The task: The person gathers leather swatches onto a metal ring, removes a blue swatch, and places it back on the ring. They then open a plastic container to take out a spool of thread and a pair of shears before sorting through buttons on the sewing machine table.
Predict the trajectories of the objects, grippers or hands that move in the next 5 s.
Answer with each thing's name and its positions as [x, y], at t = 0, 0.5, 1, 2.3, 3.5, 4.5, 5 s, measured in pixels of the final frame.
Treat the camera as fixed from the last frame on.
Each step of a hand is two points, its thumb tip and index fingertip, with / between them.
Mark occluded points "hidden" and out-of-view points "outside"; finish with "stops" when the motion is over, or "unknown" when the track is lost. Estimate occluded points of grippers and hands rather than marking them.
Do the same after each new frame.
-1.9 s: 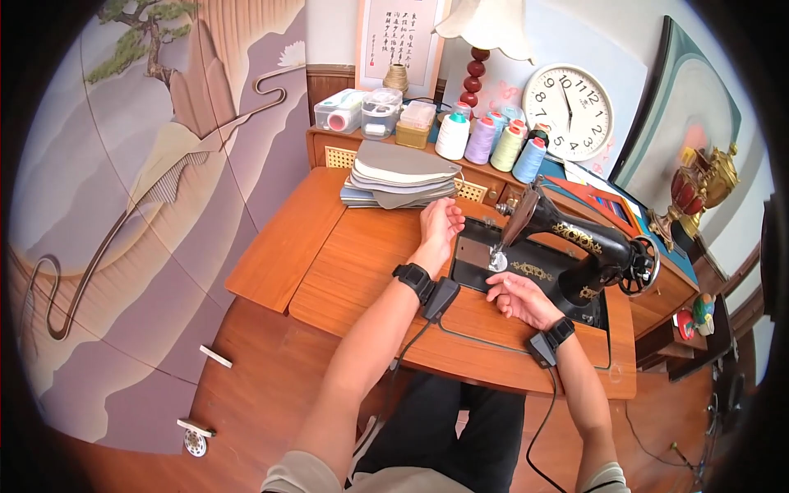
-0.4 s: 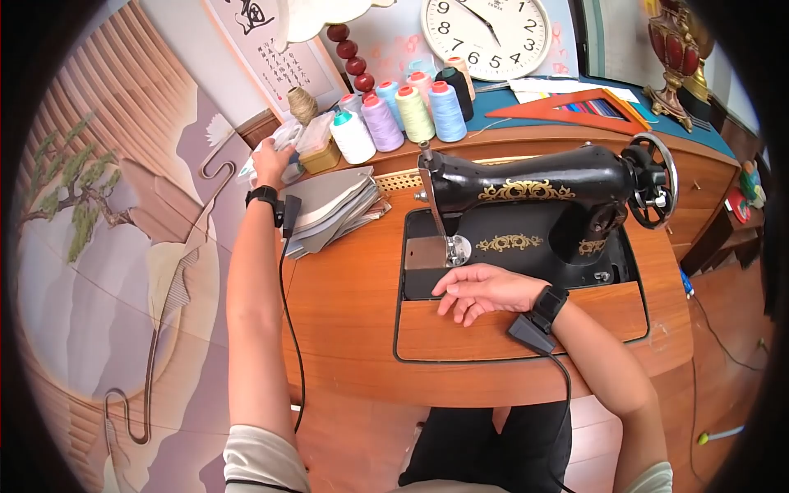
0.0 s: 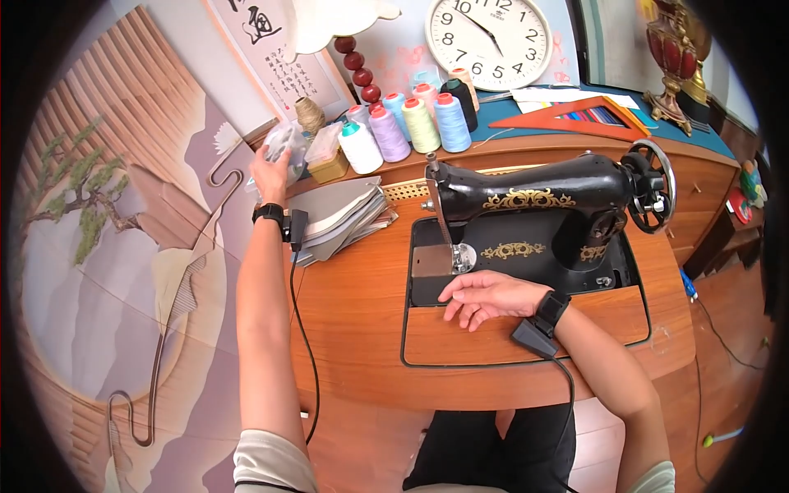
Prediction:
clear plastic box with hinged lid: [284, 153] [321, 231] [496, 310] [485, 303] [483, 307] stops
left hand: [288, 150]/[265, 147] [296, 263]/[279, 219] [471, 333]/[484, 287] [478, 295]/[467, 263] [475, 288]/[467, 271] [474, 299]/[464, 271] [474, 299]/[464, 269]
right hand: [456, 294]/[443, 301] [458, 279]/[447, 292] [538, 256]/[502, 250] [501, 298]/[494, 277] [489, 314]/[484, 270] [492, 313]/[488, 278] [492, 316]/[487, 283]

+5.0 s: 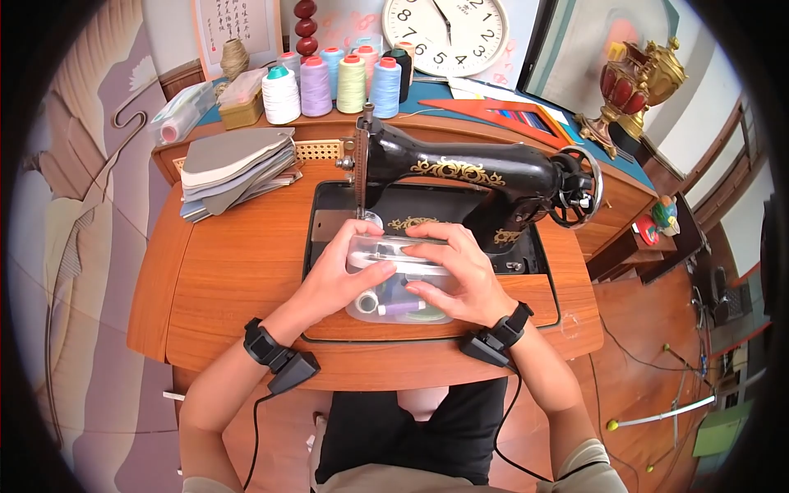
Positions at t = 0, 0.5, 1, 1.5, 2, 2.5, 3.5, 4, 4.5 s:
clear plastic box with hinged lid: [397, 281] [397, 281] [413, 282] [402, 258] [406, 260] [409, 262] [403, 257] stops
small purple thread spool: [402, 307] [410, 309] [418, 311] hidden hidden hidden hidden hidden hidden
left hand: [393, 268]/[380, 235] [395, 263]/[378, 240] [408, 274]/[390, 242] [389, 278]/[382, 222] [396, 288]/[383, 206] [389, 259]/[380, 207] [351, 216]/[371, 207] [344, 208]/[371, 216] unknown
right hand: [412, 287]/[412, 250] [420, 279]/[426, 259] [444, 244]/[441, 244] [425, 265]/[427, 217] [423, 267]/[431, 224] [442, 243]/[449, 201] [447, 226]/[446, 198] stops

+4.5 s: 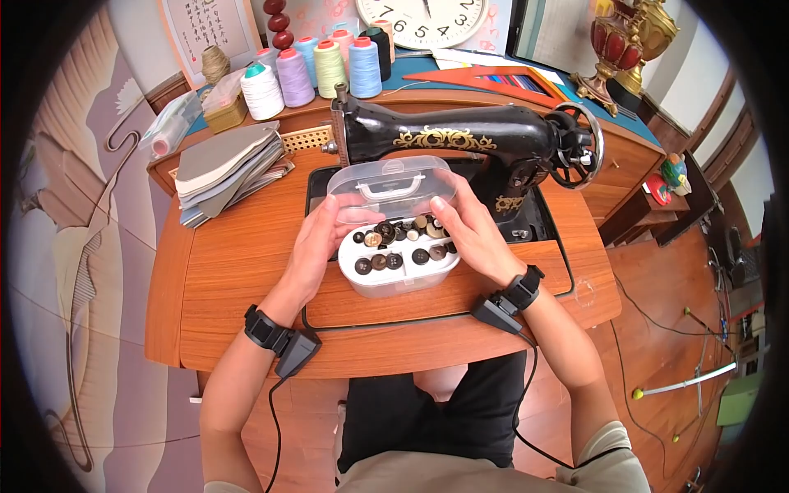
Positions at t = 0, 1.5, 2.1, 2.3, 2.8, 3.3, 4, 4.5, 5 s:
clear plastic box with hinged lid: [396, 237] [385, 244] [386, 241] [375, 239] [305, 212] [288, 195] [282, 187] stops
white oval divided tray: [398, 249] [386, 256] [387, 249] [394, 245] [423, 244] [416, 241] [420, 234] [414, 223] [414, 220]
pile of assorted buttons: [398, 242] [378, 249] [380, 242] [386, 238] [415, 238] [407, 238] [416, 232] [412, 220] hidden
blue thread spool: hidden hidden hidden hidden [310, 227] [294, 208] [290, 199] stops
round white thread roll: hidden hidden hidden hidden [336, 239] [324, 212] [319, 198] stops
white thread spool with green ends: hidden hidden hidden hidden [280, 243] [271, 232] [270, 226] stops
small purple thread spool: hidden hidden hidden hidden [305, 249] [298, 232] [296, 222] stops
right hand: [435, 199]/[435, 173] [413, 255]/[415, 249] [417, 250]/[417, 245] [425, 243]/[425, 237] [448, 236]/[452, 235] [436, 239]/[440, 236] [435, 258]/[430, 211] [430, 235]/[434, 220] [435, 226]/[433, 216]

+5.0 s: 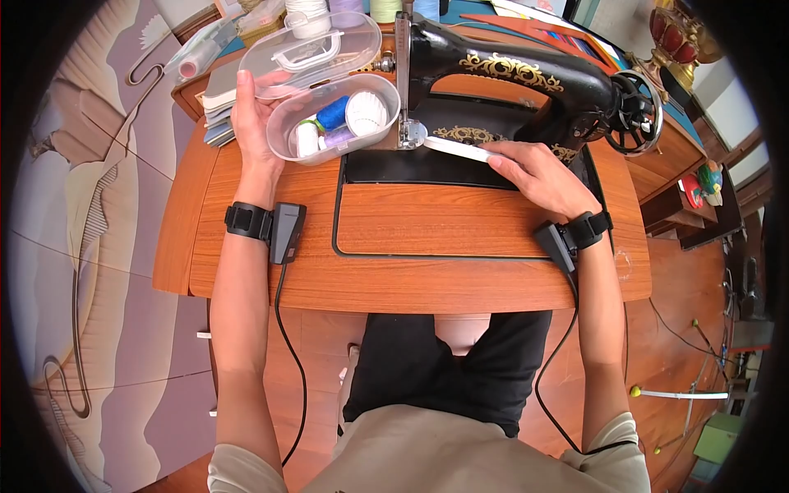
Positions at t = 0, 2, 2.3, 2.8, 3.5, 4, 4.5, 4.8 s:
right hand: [493, 159]/[488, 151] [502, 138]/[507, 148] [504, 135]/[511, 147] [499, 143]/[511, 145] [500, 142]/[512, 147] [500, 140]/[512, 147] [499, 142]/[509, 147] [497, 146]/[505, 148]

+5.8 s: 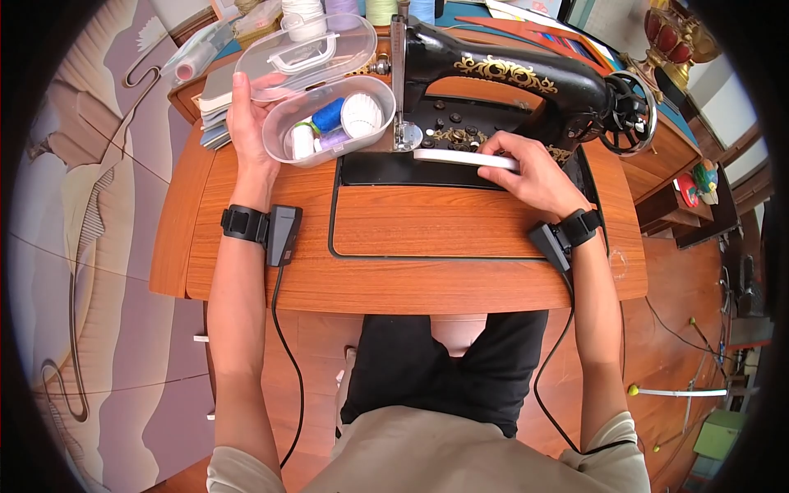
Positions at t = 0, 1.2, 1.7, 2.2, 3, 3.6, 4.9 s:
white oval divided tray: [466, 158] [476, 149] [450, 197] [448, 205] [448, 205] [445, 207] [451, 104]
pile of assorted buttons: [460, 136] [460, 136] [460, 136] [461, 153] [449, 145] [470, 147] [470, 147]
right hand: [484, 170]/[493, 159] [494, 140]/[497, 136] [480, 232]/[479, 203] [430, 125]/[437, 98] [444, 147]/[473, 116] [456, 251]/[454, 191] [464, 127]/[454, 97]

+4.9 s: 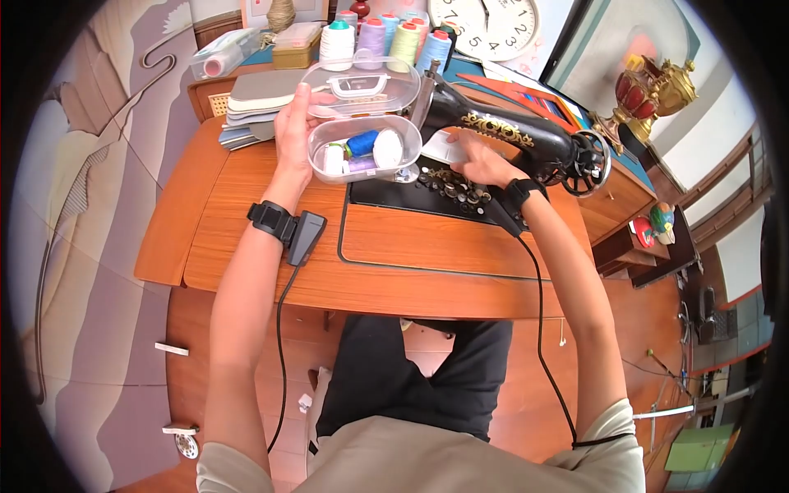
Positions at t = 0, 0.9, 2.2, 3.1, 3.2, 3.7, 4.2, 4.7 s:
clear plastic box with hinged lid: [364, 127] [413, 173] [402, 180] [242, 160] [258, 162] [309, 179] [293, 168] [264, 166]
blue thread spool: [362, 143] [411, 183] [405, 195] [245, 171] [265, 178] [310, 254] [326, 241] [349, 240]
round white thread roll: [387, 149] [428, 195] [427, 198] [304, 174] [291, 172] [363, 202] stops
white thread spool with green ends: [333, 159] [390, 188] [393, 209] hidden hidden hidden [311, 222] [311, 222]
small purple thread spool: [361, 164] [403, 203] [400, 218] hidden hidden hidden hidden [297, 196]
left hand: [298, 87]/[333, 100] [358, 113]/[385, 128] [362, 140]/[394, 151] [206, 154]/[208, 151] [234, 168]/[228, 155] [300, 213]/[303, 185] [293, 203]/[290, 176] [237, 182]/[240, 169]
right hand: [454, 169]/[448, 143] [455, 198]/[443, 165] [474, 187]/[450, 178] [452, 203]/[435, 206] [451, 204]/[434, 207] [428, 243]/[419, 219] [343, 297]/[329, 274] [360, 272]/[356, 267]

